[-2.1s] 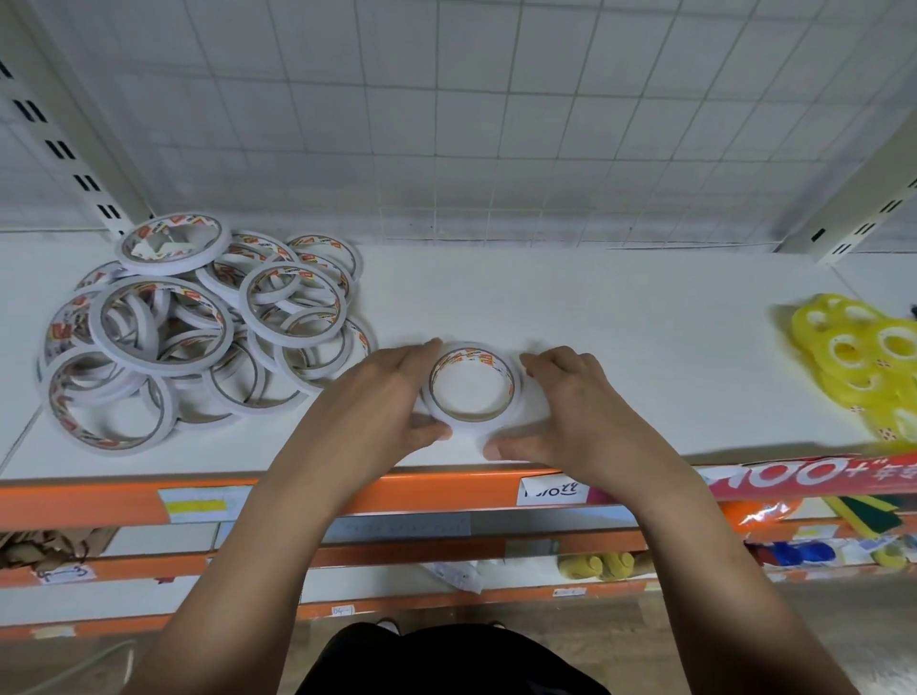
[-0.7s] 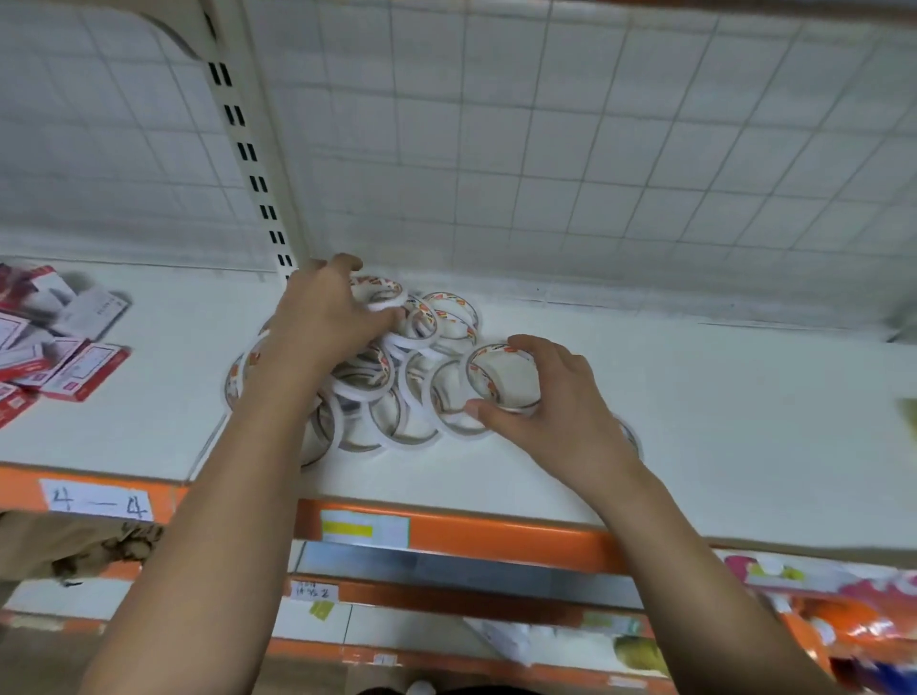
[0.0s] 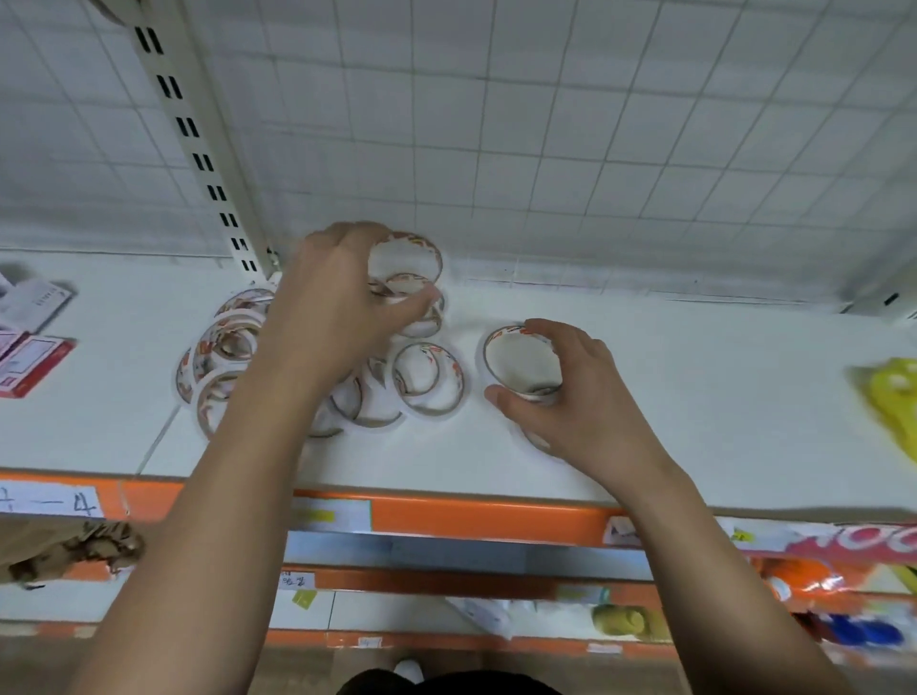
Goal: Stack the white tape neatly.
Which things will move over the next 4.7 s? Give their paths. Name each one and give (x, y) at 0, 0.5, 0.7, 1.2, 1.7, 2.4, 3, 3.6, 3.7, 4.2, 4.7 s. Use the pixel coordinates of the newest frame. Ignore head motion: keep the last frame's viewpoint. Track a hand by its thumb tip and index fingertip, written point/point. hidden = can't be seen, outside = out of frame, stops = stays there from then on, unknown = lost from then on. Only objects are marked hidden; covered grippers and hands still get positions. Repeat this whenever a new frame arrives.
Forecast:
white tape roll: (521, 361) (656, 419) (657, 423) (667, 407) (557, 404) (562, 408) (564, 415) (563, 416) (564, 415) (562, 412) (561, 406)
white tape roll: (401, 264) (555, 408) (556, 409) (550, 413) (550, 413) (554, 417) (557, 423) (557, 424) (558, 423) (557, 420) (556, 415)
left hand: (436, 291)/(392, 241) (589, 446)/(562, 377) (594, 450)/(567, 376) (591, 411)/(568, 363) (510, 402)/(515, 361) (557, 464)/(532, 368) (556, 467)/(536, 376) (556, 469)/(538, 374) (555, 464)/(538, 374) (567, 480)/(526, 397) (558, 469)/(523, 400)
right hand: (491, 393)/(521, 326) (633, 449)/(657, 389) (634, 455)/(657, 392) (646, 431)/(678, 366) (542, 437)/(565, 355) (563, 465)/(587, 378) (564, 474)/(580, 388) (564, 481)/(578, 388) (562, 478)/(576, 385) (555, 479)/(582, 399) (558, 471)/(579, 398)

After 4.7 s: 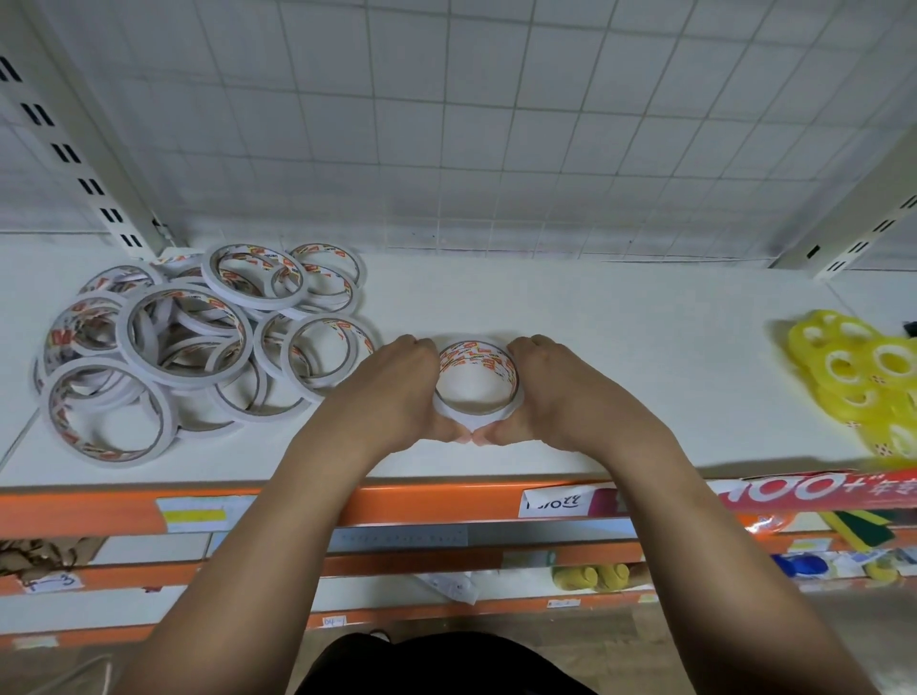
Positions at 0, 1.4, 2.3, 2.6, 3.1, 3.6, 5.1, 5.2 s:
white tape roll: (476, 378) (429, 337) (465, 370) (470, 372) (479, 378) (457, 386) hidden hidden
white tape roll: (476, 387) (458, 377) hidden hidden hidden hidden hidden hidden
white tape roll: (183, 334) (183, 334) (183, 334) (183, 334) (183, 334) (183, 334) (391, 344) (403, 346)
white tape roll: (328, 354) (328, 354) (328, 354) (328, 354) (328, 354) (328, 354) (481, 367) (481, 368)
left hand: (472, 444)/(439, 374) (419, 367)/(406, 342) (470, 416)/(449, 320) (468, 420)/(447, 336) (476, 435)/(449, 356) (342, 345)/(338, 315) (435, 386)/(397, 292) (442, 387)/(405, 294)
right hand: (471, 446)/(498, 368) (455, 368)/(447, 353) (466, 423)/(479, 331) (469, 433)/(474, 346) (474, 440)/(478, 352) (384, 349)/(402, 303) (443, 414)/(473, 323) (445, 426)/(474, 316)

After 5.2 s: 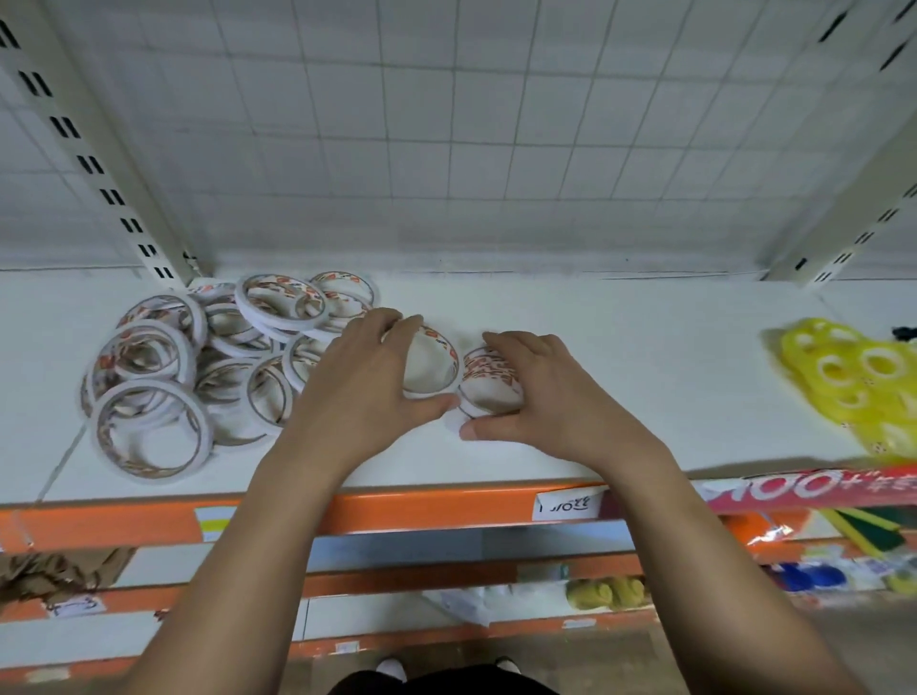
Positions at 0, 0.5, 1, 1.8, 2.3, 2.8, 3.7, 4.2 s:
white tape roll: (420, 361) (507, 371) (498, 374) (493, 377) stops
left hand: (457, 398)/(420, 314) (539, 413)/(507, 325) (499, 437)/(471, 343) (487, 441)/(444, 390) (496, 443)/(456, 353) (494, 448)/(463, 344) (494, 449)/(469, 357) (496, 443)/(475, 367)
right hand: (461, 434)/(483, 332) (528, 437)/(529, 349) (517, 426)/(512, 369) (508, 436)/(524, 377) (498, 443)/(507, 342) (493, 446)/(492, 326) (492, 447)/(489, 362) (504, 435)/(500, 358)

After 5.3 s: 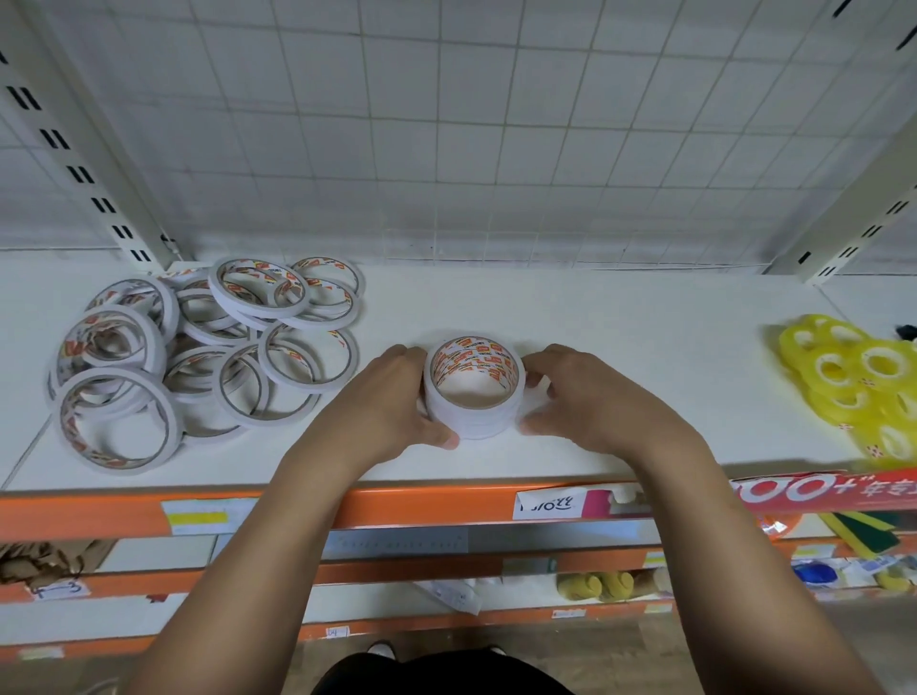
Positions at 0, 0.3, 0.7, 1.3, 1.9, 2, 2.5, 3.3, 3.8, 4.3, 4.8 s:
white tape roll: (116, 418) (116, 418) (116, 418) (85, 412) outside (9, 392) (302, 350) (428, 350) (474, 357) stops
white tape roll: (109, 350) (109, 350) (109, 350) (109, 350) (107, 355) (134, 350) (426, 336) (480, 370) (483, 373) (470, 372) (475, 373)
left hand: (460, 447)/(443, 374) (403, 406)/(385, 374) (224, 429)/(196, 411) (174, 463)/(111, 364) (41, 438)/(14, 349) (76, 431)/(54, 340) (366, 407)/(336, 303) (490, 402)/(458, 300) (523, 419)/(491, 294) (471, 427)/(445, 346) (482, 425)/(466, 344)
right hand: (523, 422)/(513, 373) (497, 337)/(481, 314) (277, 401)/(271, 377) (177, 379)/(170, 351) (67, 416)/(95, 304) (82, 414)/(124, 291) (386, 378)/(429, 285) (450, 422)/(502, 303) (499, 443)/(522, 338) (477, 422)/(494, 348) (484, 427)/(498, 349)

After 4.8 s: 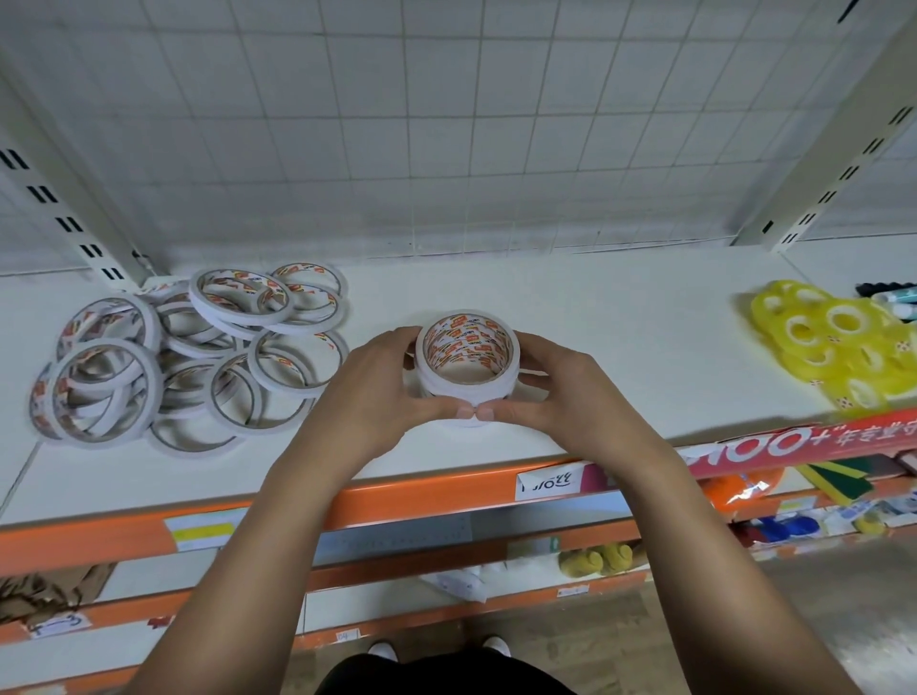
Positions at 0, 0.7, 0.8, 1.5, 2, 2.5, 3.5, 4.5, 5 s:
left hand: (479, 412)/(456, 335) (472, 410)/(443, 337) (464, 416)/(421, 330) (462, 408)/(435, 298) (463, 414)/(447, 335) (463, 426)/(432, 320) (461, 410)/(417, 353) (458, 417)/(425, 381) (453, 421)/(422, 387)
right hand: (481, 414)/(487, 337) (475, 413)/(486, 331) (476, 419)/(493, 325) (474, 407)/(485, 316) (476, 408)/(484, 335) (472, 419)/(490, 320) (478, 415)/(499, 353) (484, 426)/(500, 376) (484, 427)/(503, 380)

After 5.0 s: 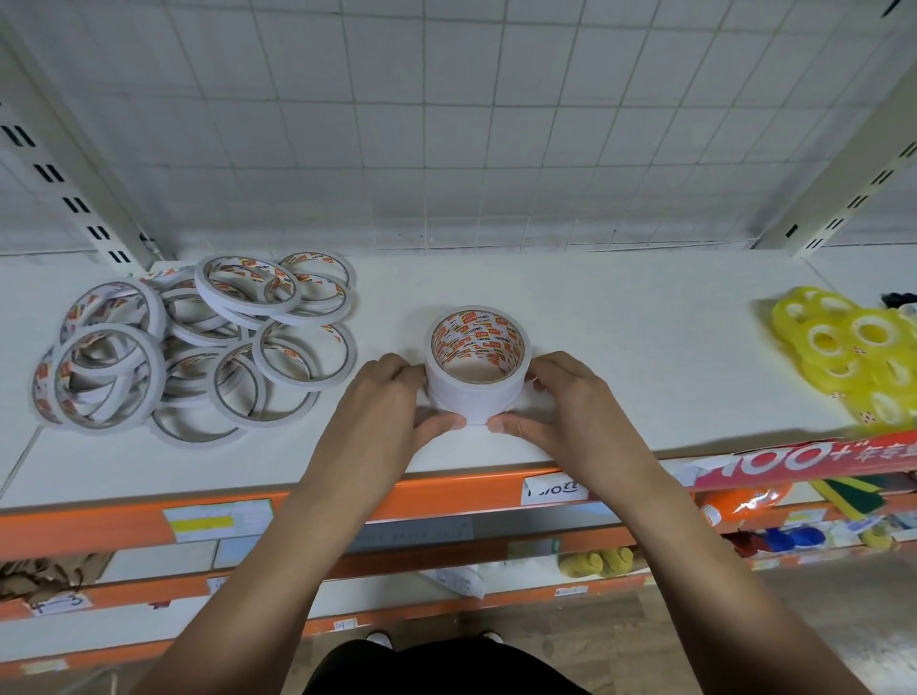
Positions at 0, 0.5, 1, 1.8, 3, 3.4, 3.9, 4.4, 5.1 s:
white tape roll: (106, 377) (106, 377) (96, 376) (81, 349) (399, 317) (492, 320) (476, 324) stops
white tape roll: (248, 282) (248, 282) (248, 282) (241, 278) (475, 335) (490, 336) (475, 339) stops
left hand: (460, 421)/(429, 384) (312, 424)/(291, 414) (169, 420)/(109, 366) (135, 381)/(79, 299) (436, 342)/(410, 278) (533, 348)/(496, 277) (498, 381)/(445, 286) (478, 389)/(445, 316) (480, 400)/(440, 318)
right hand: (491, 427)/(512, 380) (375, 346)/(359, 317) (238, 360)/(239, 361) (178, 293)/(227, 248) (437, 403)/(490, 273) (485, 410)/(529, 295) (478, 391)/(496, 306) (482, 399)/(498, 316) (486, 411)/(509, 317)

